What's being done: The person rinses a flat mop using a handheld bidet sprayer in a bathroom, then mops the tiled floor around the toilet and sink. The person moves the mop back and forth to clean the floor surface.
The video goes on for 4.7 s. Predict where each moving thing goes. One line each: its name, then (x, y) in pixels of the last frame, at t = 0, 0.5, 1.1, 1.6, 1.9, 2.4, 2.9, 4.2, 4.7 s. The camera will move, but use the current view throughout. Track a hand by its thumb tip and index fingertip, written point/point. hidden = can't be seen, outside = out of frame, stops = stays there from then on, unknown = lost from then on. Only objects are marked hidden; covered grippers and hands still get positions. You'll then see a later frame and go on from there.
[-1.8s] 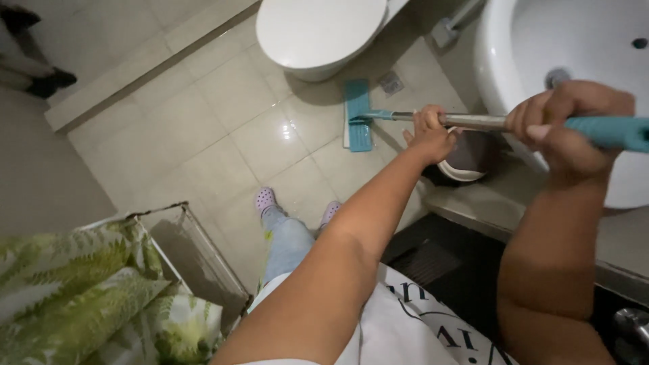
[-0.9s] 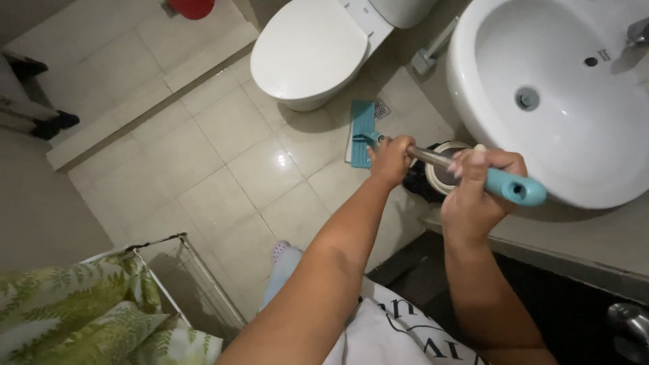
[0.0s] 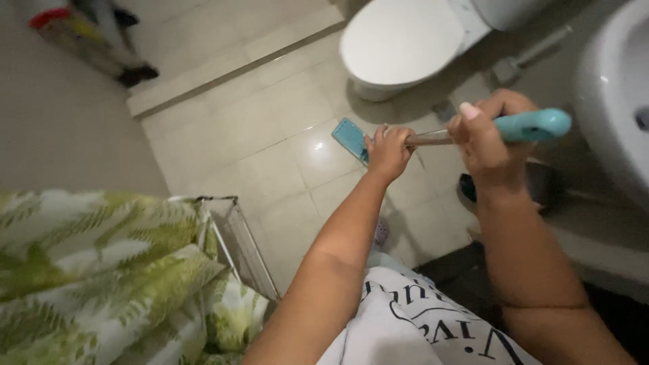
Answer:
teal flat mop with metal pole: (420, 139) (338, 137) (330, 155) (380, 157) (401, 157) (481, 132) (504, 136) (479, 189) (470, 179)
left hand: (411, 149)/(411, 137) (345, 145)/(340, 132) (330, 164)/(327, 153) (371, 165)/(369, 155) (435, 146)/(433, 139) (517, 146)/(513, 133) (513, 161)/(514, 133) (455, 192)/(469, 180) (445, 177)/(460, 164)
right hand: (468, 110)/(483, 130) (378, 70)/(396, 89) (389, 78)/(404, 96) (463, 85)/(470, 107) (596, 68)/(578, 110) outside outside (512, 227)/(519, 242) (484, 212)/(490, 220)

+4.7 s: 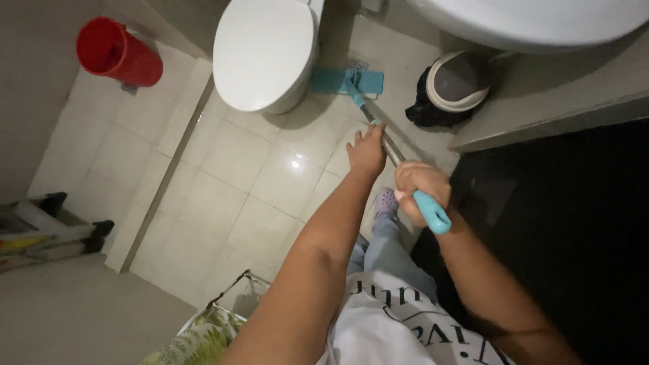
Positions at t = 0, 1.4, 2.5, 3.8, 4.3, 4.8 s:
teal flat mop with metal pole: (387, 147) (414, 142) (437, 139) (408, 178) (511, 187) (495, 177)
left hand: (378, 147)/(383, 127) (405, 153)/(412, 130) (439, 169)/(447, 140) (442, 183)/(450, 159) (493, 184)/(501, 169) (472, 174)/(479, 157)
right hand: (400, 190)/(408, 195) (429, 182)/(438, 187) (471, 182)/(481, 190) (589, 187)/(598, 195) (610, 214)/(627, 224) (641, 189)/outside

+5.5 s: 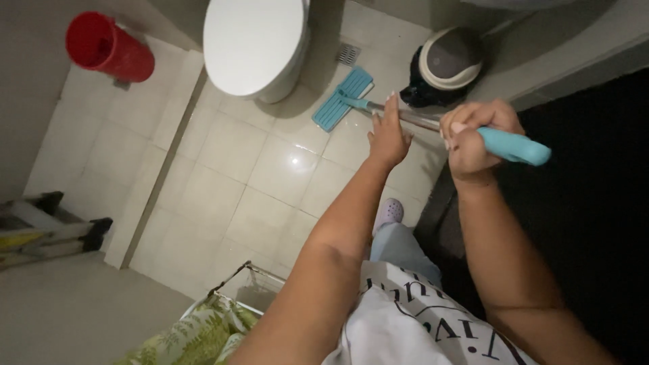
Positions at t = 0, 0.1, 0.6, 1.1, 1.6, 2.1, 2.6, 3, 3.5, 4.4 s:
teal flat mop with metal pole: (408, 117) (402, 113) (385, 103) (385, 118) (352, 126) (340, 127) (355, 94) (360, 84) (365, 71) (388, 106)
left hand: (408, 136)/(393, 93) (404, 138)/(388, 94) (391, 137)/(379, 92) (386, 125)/(386, 109) (407, 124)/(403, 113) (381, 130)/(382, 118) (384, 112)/(381, 94) (381, 121)/(376, 85) (386, 142)/(372, 96) (436, 124)/(434, 113)
right hand: (462, 122)/(475, 126) (449, 119)/(461, 122) (418, 105)/(428, 111) (411, 131)/(425, 135) (480, 103)/(491, 107) (442, 131)/(458, 131) (413, 140)/(426, 141) (389, 124)/(398, 128) (405, 98)/(416, 98) (464, 126)/(474, 145)

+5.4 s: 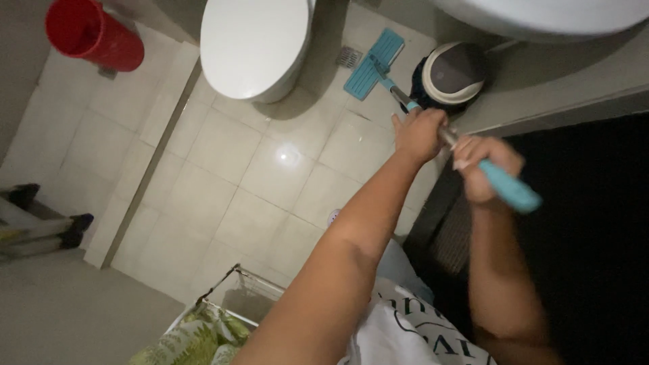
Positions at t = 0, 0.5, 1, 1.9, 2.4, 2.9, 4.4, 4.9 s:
teal flat mop with metal pole: (409, 103) (369, 116) (306, 154) (224, 187) (283, 109) (287, 111) (318, 57) (331, 59)
left hand: (439, 137)/(444, 123) (434, 117)/(428, 105) (375, 130)/(370, 125) (250, 153)/(250, 160) (326, 35)/(320, 52) (314, 54)/(311, 49) outside outside
right hand: (464, 153)/(475, 166) (464, 119)/(483, 128) (403, 136)/(423, 138) (281, 155)/(284, 149) outside outside unknown

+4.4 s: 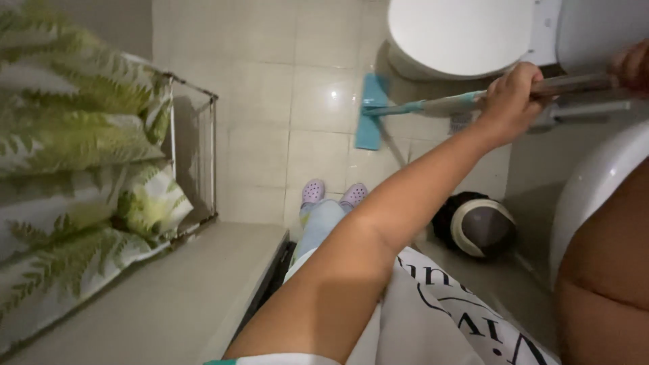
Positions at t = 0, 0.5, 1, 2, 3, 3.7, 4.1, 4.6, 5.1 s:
teal flat mop with metal pole: (462, 101) (465, 116) (428, 113) (248, 84) (258, 39) (312, 39) (211, 6) (226, 15) (349, 39)
left hand: (539, 100)/(536, 81) (556, 125)/(554, 104) (499, 115)/(494, 99) (294, 112)/(275, 87) (331, 75)/(313, 24) (377, 74)/(380, 54) (273, 46)/(266, 30) (285, 55)/(269, 30) (407, 88)/(403, 50)

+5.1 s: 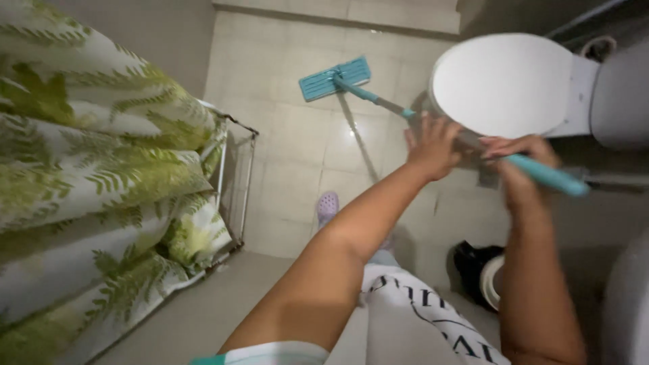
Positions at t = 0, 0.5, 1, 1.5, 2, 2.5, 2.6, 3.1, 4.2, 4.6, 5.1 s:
teal flat mop with metal pole: (410, 115) (491, 175) (564, 188) (471, 185) (433, 181) (586, 220) (583, 225) (566, 229) (544, 230) (579, 227) (599, 239)
left hand: (458, 159)/(455, 126) (565, 209)/(570, 179) (532, 190)/(538, 177) (455, 185)/(452, 177) (453, 190)/(453, 180) (622, 230)/(619, 219) (631, 237)/(628, 225) (617, 260)/(620, 245) (565, 244)/(571, 238) (598, 255)/(603, 249) (562, 234)/(566, 224)
right hand: (493, 150)/(507, 152) (644, 215)/(648, 208) (643, 215)/outside (520, 211)/(532, 203) (522, 227)/(530, 220) outside outside outside outside outside outside

